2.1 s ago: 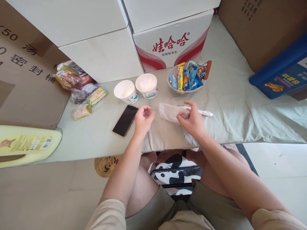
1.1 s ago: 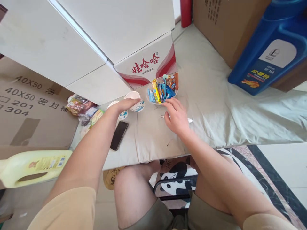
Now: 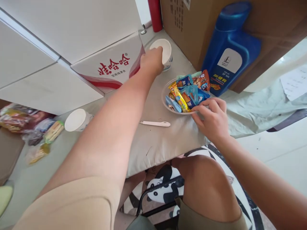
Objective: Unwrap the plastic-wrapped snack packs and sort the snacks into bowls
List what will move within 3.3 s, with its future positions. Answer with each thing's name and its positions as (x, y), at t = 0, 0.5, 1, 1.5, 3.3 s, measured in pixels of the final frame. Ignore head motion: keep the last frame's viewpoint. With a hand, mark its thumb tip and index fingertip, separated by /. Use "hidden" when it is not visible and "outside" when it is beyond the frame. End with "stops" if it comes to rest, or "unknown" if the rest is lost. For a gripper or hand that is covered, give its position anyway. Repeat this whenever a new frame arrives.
white paper cup with blue print: (162, 53) (167, 49) (167, 49) hidden hidden
clear bowl of blue and yellow snacks: (186, 94) (181, 86) (167, 55) (154, 48) (154, 48)
pink translucent bowl: (22, 123) (22, 123) (22, 123) (22, 123) (17, 130)
pile of plastic-wrapped snacks: (20, 119) (20, 119) (20, 119) (20, 119) (6, 126)
left hand: (160, 67)/(160, 57) (135, 111)/(135, 104) (133, 114)/(134, 107) (135, 116)/(136, 109) (96, 176)/(99, 180)
right hand: (194, 112)/(192, 112) (178, 115)/(182, 99) (163, 81)/(168, 73) (158, 78)/(165, 85) (24, 131)/(30, 130)

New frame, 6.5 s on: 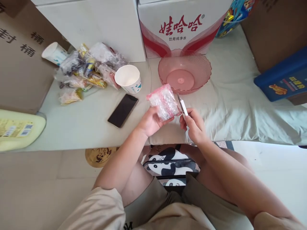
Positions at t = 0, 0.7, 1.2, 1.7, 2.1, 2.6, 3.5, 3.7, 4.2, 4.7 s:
white craft knife: (183, 107) (172, 111) (192, 105) stops
bright pink wafer packs: (164, 103) (128, 95) (167, 116) (169, 123) (169, 114) (169, 115) (167, 117) (173, 118) (199, 97) (175, 67)
clear plastic wrap: (165, 104) (129, 96) (164, 116) (153, 114) (161, 112) (165, 114) (158, 134) (154, 133) (165, 123) (166, 125)
left hand: (159, 103)/(166, 100) (133, 97)/(132, 88) (167, 123)/(164, 106) (143, 112)/(144, 111) (146, 112)/(145, 102) (141, 110)/(141, 112) (156, 114)/(153, 118) (158, 109)/(155, 114) (149, 108)/(148, 111) (153, 109)/(153, 111)
right hand: (185, 115)/(182, 116) (177, 118)/(174, 118) (194, 109)/(192, 103) (184, 116)/(179, 117) (190, 114)/(187, 106) (199, 114)/(198, 115) (170, 131)/(165, 116) (172, 127)/(170, 110) (189, 101)/(189, 101) (177, 72)/(175, 66)

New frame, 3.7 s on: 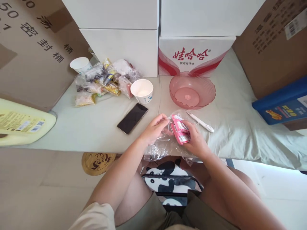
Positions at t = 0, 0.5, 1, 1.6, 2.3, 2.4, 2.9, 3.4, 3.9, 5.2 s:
bright pink wafer packs: (180, 130) (210, 113) (188, 87) (191, 89) stops
clear plastic wrap: (163, 142) (173, 134) (174, 136) (171, 135) (177, 135) (180, 131) (183, 128) (182, 130) (186, 152) (188, 138)
left hand: (170, 120)/(166, 124) (159, 118)/(158, 121) (163, 120)/(162, 121) (158, 126)/(157, 120) (164, 125)/(164, 116) (171, 145)/(174, 134) (163, 125)/(163, 123) (158, 121)/(158, 116) (172, 130)/(178, 121) (174, 123)/(178, 127)
right hand: (179, 138)/(179, 122) (198, 116)/(198, 116) (188, 90)/(186, 85) (189, 143)/(186, 143) (200, 143)/(198, 147) (202, 136)/(200, 142) (208, 128)/(209, 132) (204, 134)/(209, 122) (188, 146)/(188, 133) (204, 126)/(199, 120)

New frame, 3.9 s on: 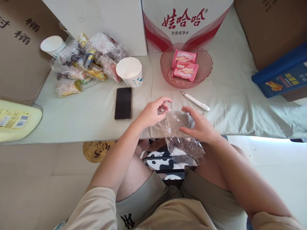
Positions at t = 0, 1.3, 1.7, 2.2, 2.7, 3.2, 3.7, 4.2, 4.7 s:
clear plastic wrap: (180, 133) (181, 118) (178, 111) (175, 111) (174, 108) (181, 108) (179, 105) hidden hidden
left hand: (165, 112)/(171, 103) (165, 104)/(170, 108) (171, 109)/(171, 104) (169, 105)/(169, 101) (164, 109)/(164, 101) (183, 116)/(181, 110) (165, 109)/(165, 111) (158, 113)/(162, 114) (158, 115)/(163, 117)
right hand: (181, 127)/(181, 114) (197, 105)/(193, 99) (186, 105)/(191, 93) (183, 107)/(184, 107) (181, 109)/(188, 102) (180, 112)/(183, 113) (175, 108)/(187, 109) (121, 71)/(119, 69) (105, 64)/(101, 57)

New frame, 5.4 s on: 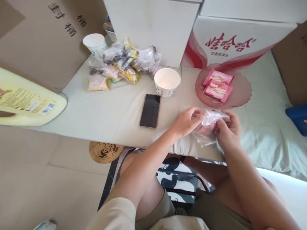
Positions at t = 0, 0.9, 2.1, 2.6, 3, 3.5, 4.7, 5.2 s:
white craft knife: (224, 122) (224, 122) (210, 123) (224, 128) stops
pale pink snack packs: (208, 126) (205, 120) (184, 102) (201, 117) (201, 125) (198, 122) (206, 124) (197, 126)
clear plastic wrap: (209, 125) (205, 119) (182, 102) (200, 118) (211, 126) (204, 122) (213, 123) (196, 122)
right hand: (215, 120)/(218, 113) (213, 127)/(215, 127) (218, 128)/(210, 128) (215, 133)/(216, 117) (238, 129)/(230, 123) (233, 125)/(231, 125) (240, 127)/(236, 125) (214, 134)/(207, 130)

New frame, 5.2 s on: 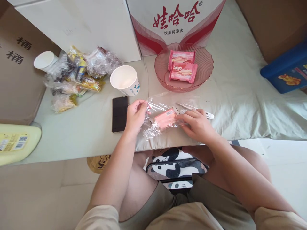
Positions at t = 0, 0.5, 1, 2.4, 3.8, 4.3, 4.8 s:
bright pink wafer packs: (182, 66) (182, 66) (182, 66) (182, 66) (182, 66) (186, 77) (179, 71)
pale pink snack packs: (165, 119) (163, 120) (163, 123) (165, 138) hidden (175, 66) (176, 67)
clear plastic wrap: (166, 114) (163, 114) (164, 116) (161, 125) (172, 127) (171, 127) (168, 127)
left hand: (147, 101)/(148, 106) (146, 102)/(147, 106) (146, 102)/(148, 107) (147, 101)/(149, 106) (156, 101)/(159, 106) (155, 102)/(157, 107) (152, 102)/(154, 107)
right hand: (183, 122)/(176, 119) (175, 134)/(170, 129) (168, 149)/(168, 150) (172, 135)/(169, 134) unknown

